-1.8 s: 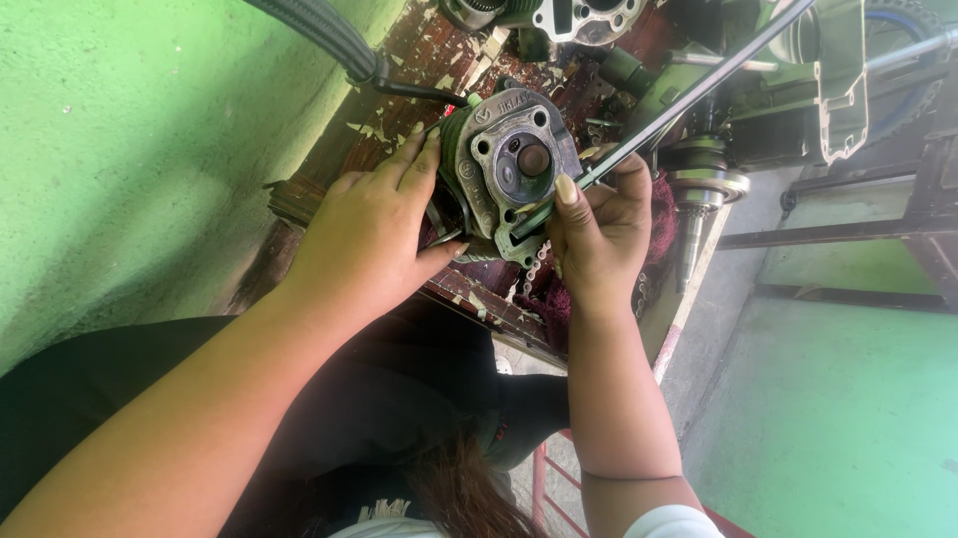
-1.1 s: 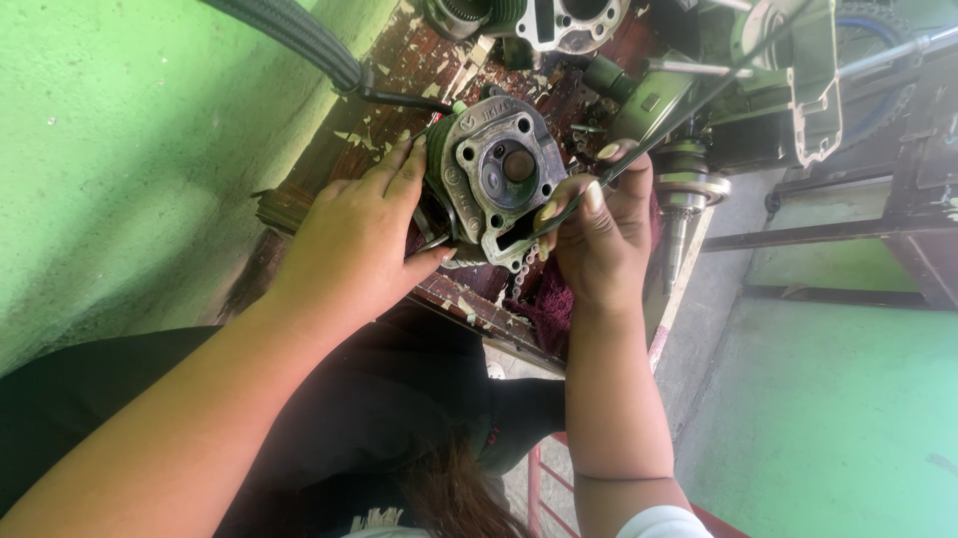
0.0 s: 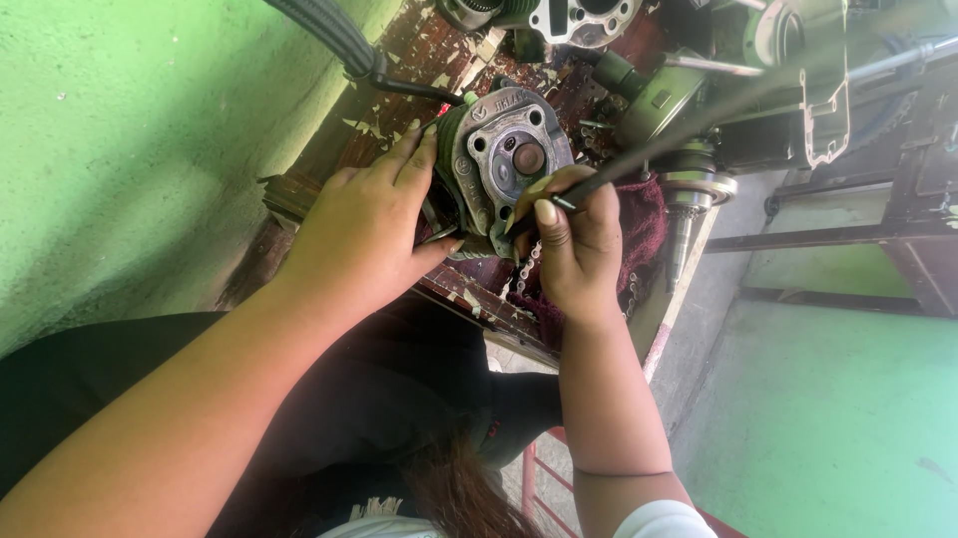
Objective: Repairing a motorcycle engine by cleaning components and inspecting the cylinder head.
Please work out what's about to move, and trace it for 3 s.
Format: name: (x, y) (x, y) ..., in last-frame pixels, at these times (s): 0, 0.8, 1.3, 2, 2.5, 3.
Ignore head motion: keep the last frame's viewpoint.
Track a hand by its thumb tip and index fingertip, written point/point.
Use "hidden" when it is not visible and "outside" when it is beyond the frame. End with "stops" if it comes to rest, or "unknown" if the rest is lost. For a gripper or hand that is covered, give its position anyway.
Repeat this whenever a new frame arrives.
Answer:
long black chain guide strip: (704, 117) (705, 169) (653, 225) (715, 156) (715, 172) (716, 130)
right hand: (543, 203)/(555, 186) (532, 222)/(537, 211) (532, 225)/(541, 214) (557, 203)/(575, 186) (545, 214)/(559, 198) (536, 208)/(547, 198)

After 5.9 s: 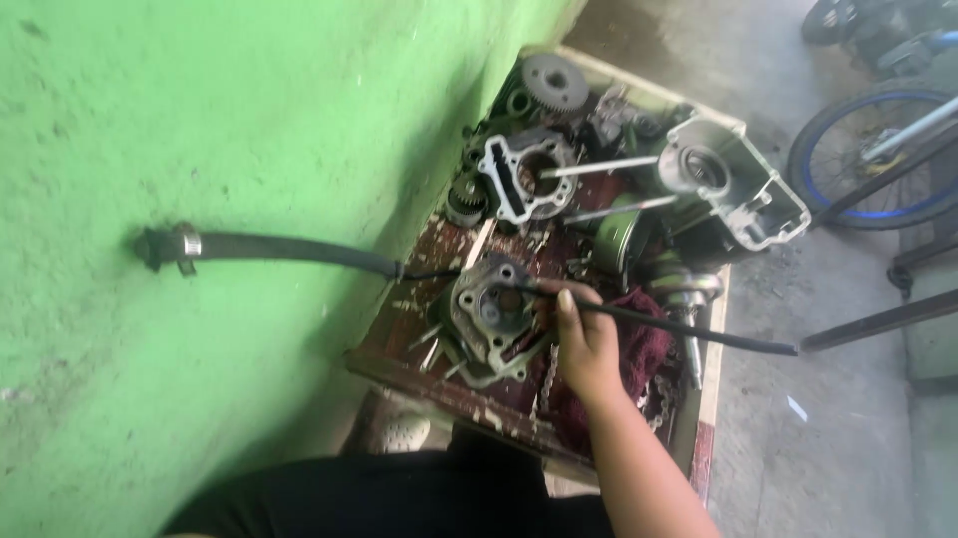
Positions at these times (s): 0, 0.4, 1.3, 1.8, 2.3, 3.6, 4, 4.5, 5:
long black chain guide strip: (656, 321) (633, 304) (633, 318) (639, 316) (603, 330) (625, 315) (591, 301) (581, 307) (575, 295)
metal cylinder head with attached hose: (491, 317) (491, 317) (523, 342) (522, 346) (521, 343) (516, 351) (526, 347) stops
left hand: (422, 516)/(378, 481) (479, 406)/(457, 383) (491, 423)/(457, 357) stops
right hand: (560, 303)/(543, 294) (557, 344)/(547, 360) (537, 367)/(537, 383) (541, 365)/(535, 374) (530, 374)/(529, 372) (545, 369)/(534, 371) (545, 377)/(533, 390) (540, 382)/(529, 390) (539, 382)/(528, 391)

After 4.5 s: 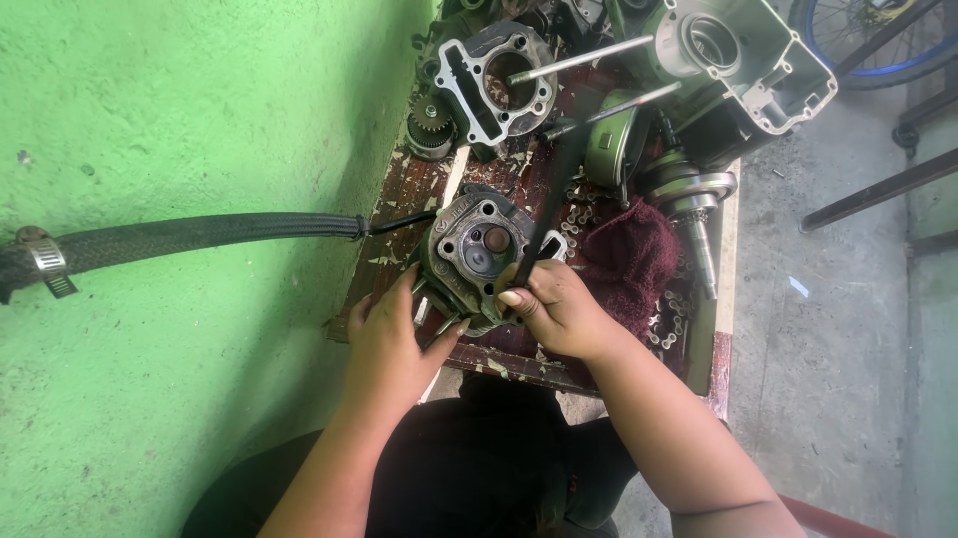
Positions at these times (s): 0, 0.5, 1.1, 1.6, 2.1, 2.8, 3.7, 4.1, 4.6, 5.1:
long black chain guide strip: (554, 194) (546, 179) (569, 209) (562, 199) (588, 244) (577, 208) (590, 219) (584, 222) (538, 217) (532, 210)
right hand: (509, 291)/(499, 300) (508, 292)/(498, 301) (502, 297)/(490, 299) (503, 295)/(493, 301) (504, 297)/(491, 301) (500, 301)/(488, 301) (497, 302)/(487, 301) (494, 304)/(484, 305) (494, 290)/(486, 291) (494, 287)/(491, 294)

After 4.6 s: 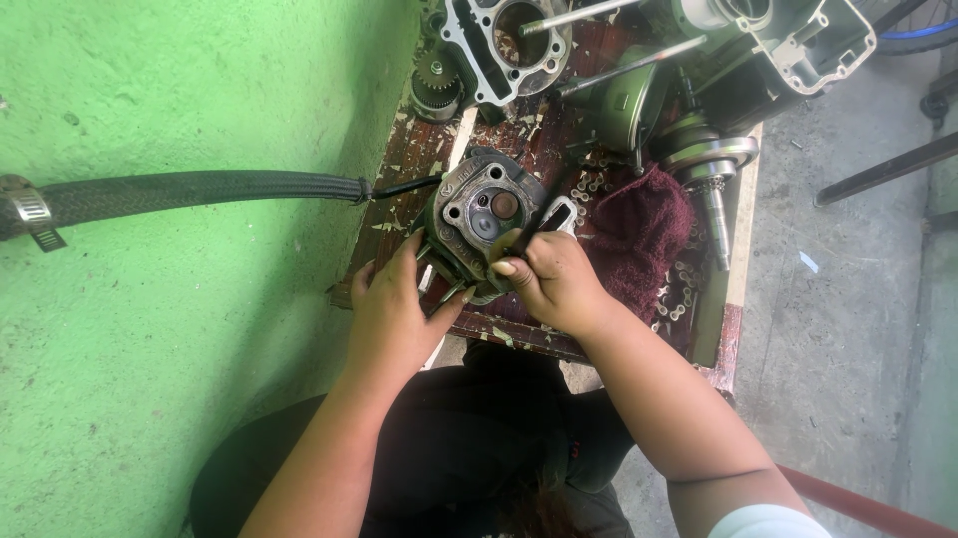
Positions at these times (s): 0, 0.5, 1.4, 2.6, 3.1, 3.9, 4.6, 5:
long black chain guide strip: (551, 182) (545, 175) (644, 205) (565, 170) (581, 173) (559, 192) (562, 203) (550, 177)

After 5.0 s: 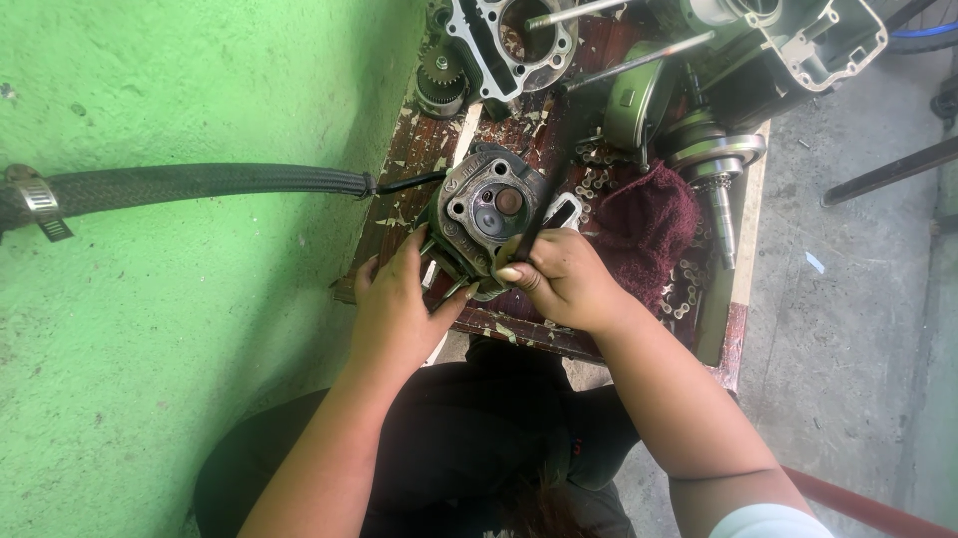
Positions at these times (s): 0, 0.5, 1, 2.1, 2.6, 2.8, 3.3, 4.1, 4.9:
long black chain guide strip: (557, 173) (613, 219) (592, 204) (551, 160) (586, 196) (577, 188) (588, 181) (593, 164) (582, 140)
right hand: (508, 265)/(501, 266) (511, 265)/(505, 268) (514, 265)/(505, 264) (512, 262)/(500, 257) (513, 264)/(504, 261) (513, 264)/(501, 264) (517, 262)/(505, 267) (519, 257)/(506, 258) (523, 251)/(511, 261)

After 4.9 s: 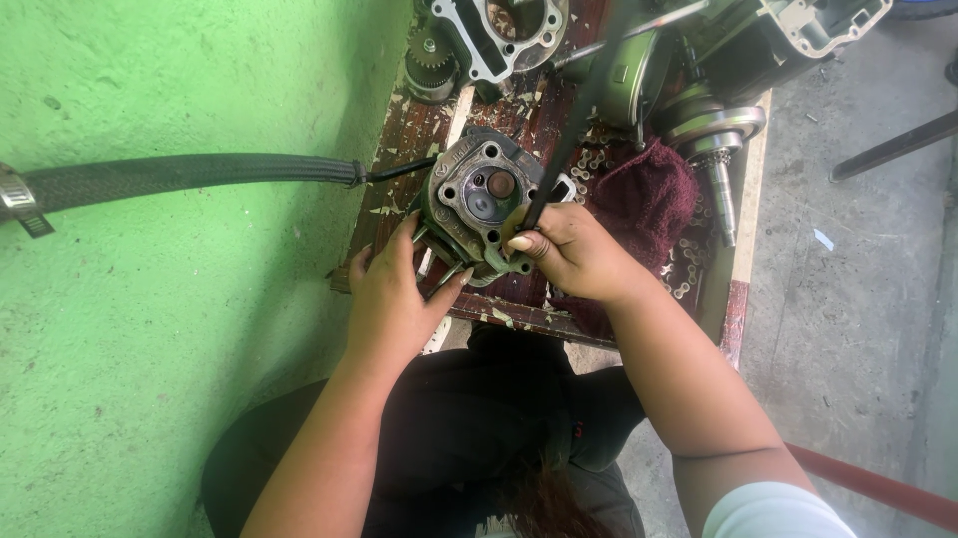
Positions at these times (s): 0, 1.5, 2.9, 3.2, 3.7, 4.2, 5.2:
long black chain guide strip: (576, 120) (572, 113) (558, 104) (595, 130) (581, 128) (577, 111) (599, 116)
right hand: (518, 237)/(508, 247) (515, 234)/(505, 237) (508, 251)/(519, 245) (508, 250)/(515, 246) (504, 254)/(510, 247) (505, 254)/(512, 250) (513, 249)/(519, 242)

